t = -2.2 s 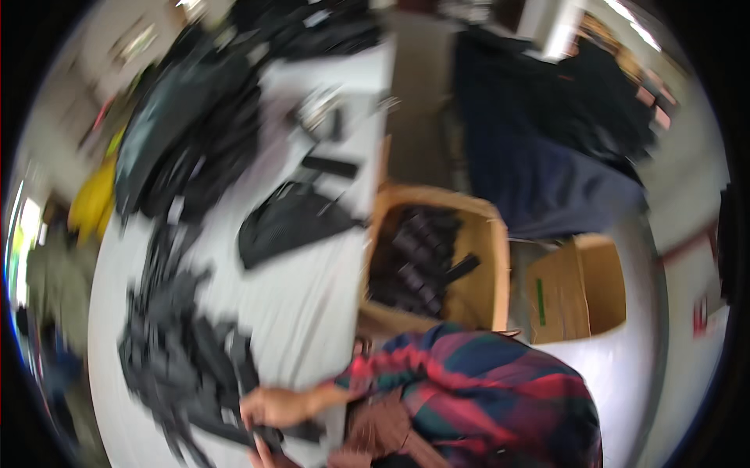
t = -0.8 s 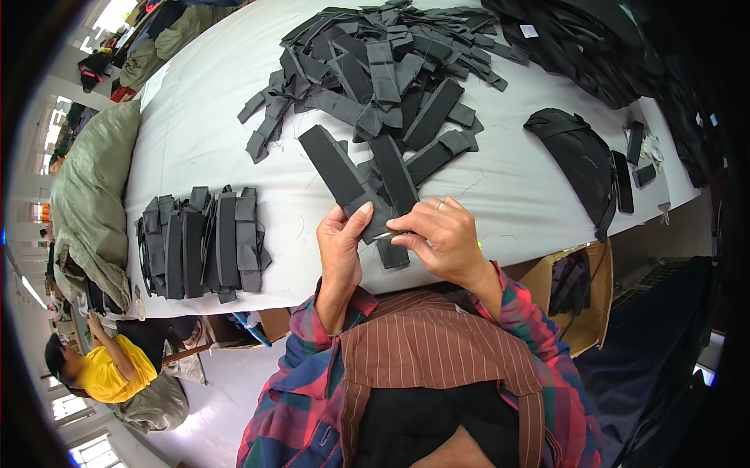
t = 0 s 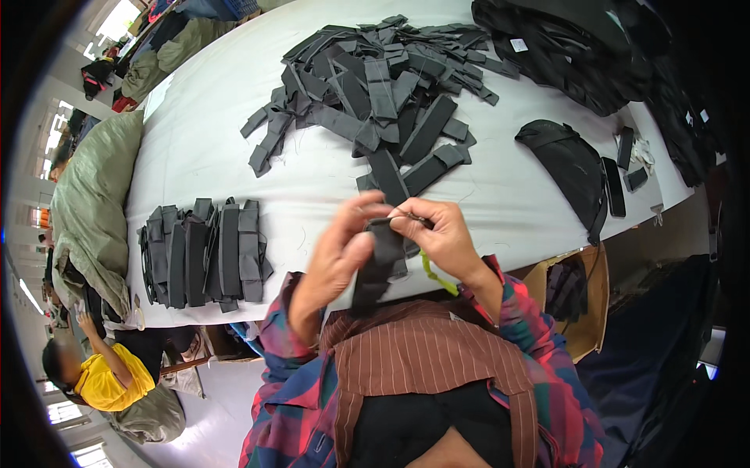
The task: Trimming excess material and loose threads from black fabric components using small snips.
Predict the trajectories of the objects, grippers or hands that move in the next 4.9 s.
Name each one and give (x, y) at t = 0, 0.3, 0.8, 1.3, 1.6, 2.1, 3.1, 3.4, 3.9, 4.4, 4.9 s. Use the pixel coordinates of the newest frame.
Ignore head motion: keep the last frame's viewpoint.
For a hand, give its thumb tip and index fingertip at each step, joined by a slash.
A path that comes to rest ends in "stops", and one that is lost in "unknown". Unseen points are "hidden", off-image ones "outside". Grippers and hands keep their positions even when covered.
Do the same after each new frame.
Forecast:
thread snips with neon yellow cord: (415, 219) (426, 204) (411, 220) (411, 223) (413, 224) (402, 220) (403, 247) (406, 250) (395, 250) stops
left hand: (373, 231)/(375, 200) (376, 228)/(385, 224) (373, 227)/(382, 226) (382, 230)/(394, 231) unknown
right hand: (392, 221)/(393, 225) (418, 206)/(415, 189) (418, 223)/(409, 208) (419, 228)/(413, 213) (420, 230)/(416, 216) (408, 226)/(404, 215) (407, 252)/(406, 241) (408, 253)/(409, 242) (394, 257)/(396, 244) stops

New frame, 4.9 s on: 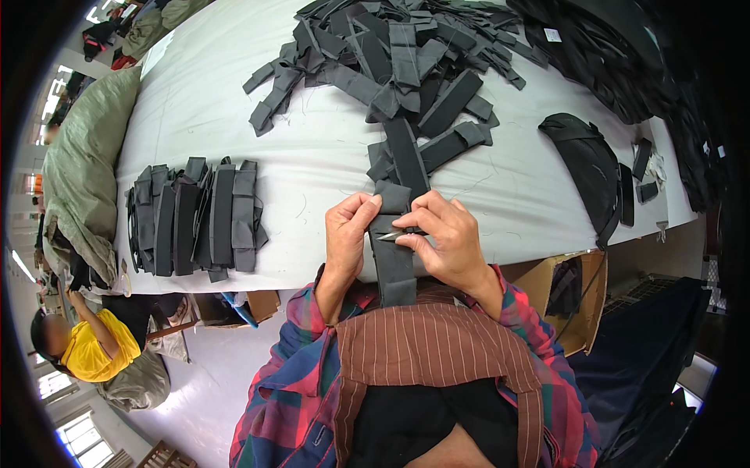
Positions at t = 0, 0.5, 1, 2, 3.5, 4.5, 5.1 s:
black padded fabric strap: (393, 248) (393, 251) (398, 250) (399, 250) (399, 253) (397, 263) (366, 250)
thread snips with neon yellow cord: (402, 234) (395, 234) (437, 204) (419, 200) (417, 207) (455, 182) (489, 180)
left hand: (376, 198)/(381, 213) (376, 198)/(382, 211) (393, 231)/(398, 215) (392, 236)/(401, 226) (391, 240)/(400, 228) (390, 234)/(398, 225) (354, 236)/(356, 227)
right hand: (403, 239)/(407, 225) (395, 240)/(400, 228) (424, 209)/(429, 194) (414, 208)/(420, 193) (415, 211)/(416, 200) (447, 190)/(452, 175) (316, 446)/(283, 435)

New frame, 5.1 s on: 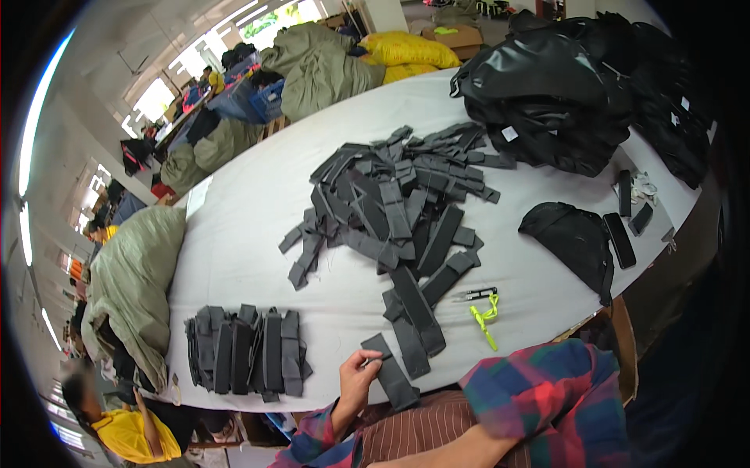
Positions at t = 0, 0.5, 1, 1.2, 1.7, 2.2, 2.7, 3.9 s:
black padded fabric strap: (390, 372) (367, 379) (352, 375) (363, 377) (388, 380) (397, 389) (389, 382) (384, 366)
thread snips with neon yellow cord: (477, 295) (477, 295) (477, 295) (477, 295) (466, 290) (442, 343) (426, 355) (417, 385)
left hand: (379, 362)/(379, 356) (352, 372)/(351, 364) (343, 369)/(344, 363) (349, 364)/(349, 358) (369, 368)/(356, 360) (395, 380)/(385, 364) (383, 393)/(388, 367) (387, 378)/(385, 362)
right hand: outside outside outside outside (469, 296)/(467, 280) (428, 354)/(424, 335) (413, 358)/(403, 354) (401, 395)/(396, 395)

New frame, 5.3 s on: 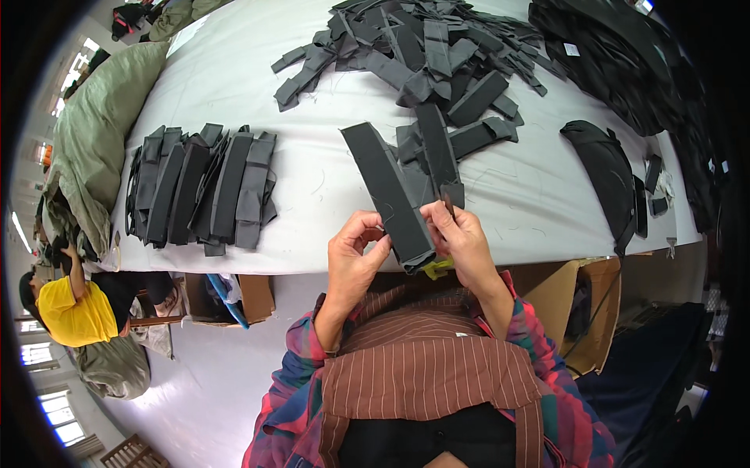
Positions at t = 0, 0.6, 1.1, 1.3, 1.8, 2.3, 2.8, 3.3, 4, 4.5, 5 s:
black padded fabric strap: (389, 197) (409, 198) (386, 216) (375, 224) (358, 214) (346, 228) (349, 232) (344, 241) stops
thread snips with neon yellow cord: (448, 207) (446, 215) (425, 246) (429, 247) (445, 219) (414, 249) (414, 251) (411, 257) (414, 258) (427, 242) (424, 255)
left hand: (391, 235)/(391, 223) (320, 216)/(326, 203) (385, 211)/(367, 179) (392, 216)/(366, 186) (372, 229)/(330, 179) (374, 246)/(306, 189) (379, 252)/(308, 196) (370, 259)/(300, 206) stops
right hand: (427, 211)/(424, 223) (423, 222)/(434, 235) (404, 253)/(421, 254) (403, 254)/(416, 254) (430, 226)/(431, 201) (425, 256)/(421, 245) (423, 257)/(423, 249) (419, 263)/(419, 251) (415, 267)/(417, 251) (435, 243)/(429, 232) (425, 261)/(424, 245)

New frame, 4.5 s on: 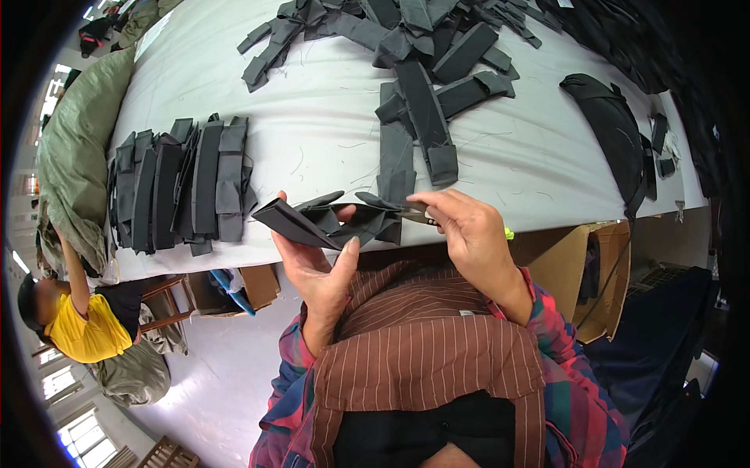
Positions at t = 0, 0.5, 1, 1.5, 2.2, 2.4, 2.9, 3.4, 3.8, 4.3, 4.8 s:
black padded fabric strap: (326, 223) (322, 225) (324, 228) (322, 228) (321, 229) (321, 231) (323, 235) (322, 232) (340, 225) (362, 241) (356, 243)
thread snips with neon yellow cord: (420, 215) (416, 230) (396, 235) (390, 235) (386, 237) (384, 238) (370, 232) (366, 228) (413, 203) (396, 200) (410, 193)
left hand: (356, 241)/(279, 194) (354, 241)/(275, 197) (359, 244)/(279, 198) (356, 243)/(276, 199) (357, 247)/(275, 203) (358, 249)/(275, 206) (365, 254)/(281, 209) (365, 248)/(284, 199) (327, 212)/(298, 174) (352, 226)/(335, 182) (341, 233)/(340, 193)
right hand: (429, 215)/(421, 203) (418, 237)/(415, 219) (408, 239)/(408, 232) (400, 239)/(403, 232) (398, 243)/(400, 233) (395, 242)/(394, 231) (378, 237)/(378, 231) (382, 233)/(380, 229) (402, 216)/(397, 195) (397, 204)/(390, 188) (395, 205)/(392, 181)

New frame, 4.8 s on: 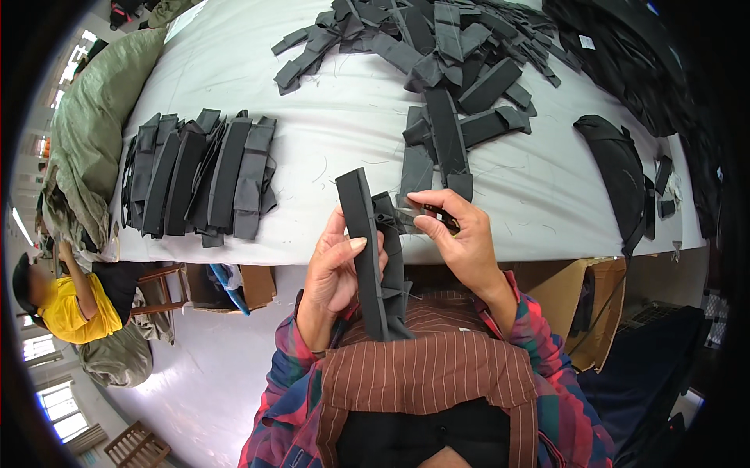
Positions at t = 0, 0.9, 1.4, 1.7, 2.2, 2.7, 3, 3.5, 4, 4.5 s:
black padded fabric strap: (371, 254) (392, 260) (390, 262) (392, 264) (387, 269) (387, 273) (385, 276) (383, 270) (381, 234) (375, 232)
thread snips with neon yellow cord: (428, 213) (427, 222) (418, 233) (414, 235) (418, 219) (407, 213) (410, 214) (410, 272) (405, 276) (388, 273)
left hand: (359, 243)/(362, 205) (384, 247)/(393, 228) (387, 250)/(392, 231) (389, 252)/(396, 233) (396, 253)/(396, 224) (398, 259)/(394, 219) (396, 258)/(396, 218) (382, 249)/(395, 232) (383, 241)/(381, 207) (382, 242)/(372, 198)
right hand: (413, 222)/(412, 199) (423, 229)/(419, 209) (424, 239)/(420, 223) (421, 240)/(416, 227) (417, 225)/(417, 210) (419, 216)/(417, 205) (418, 214)/(418, 205) (418, 261)/(406, 250) (410, 266)/(397, 252) (399, 276)/(400, 264)

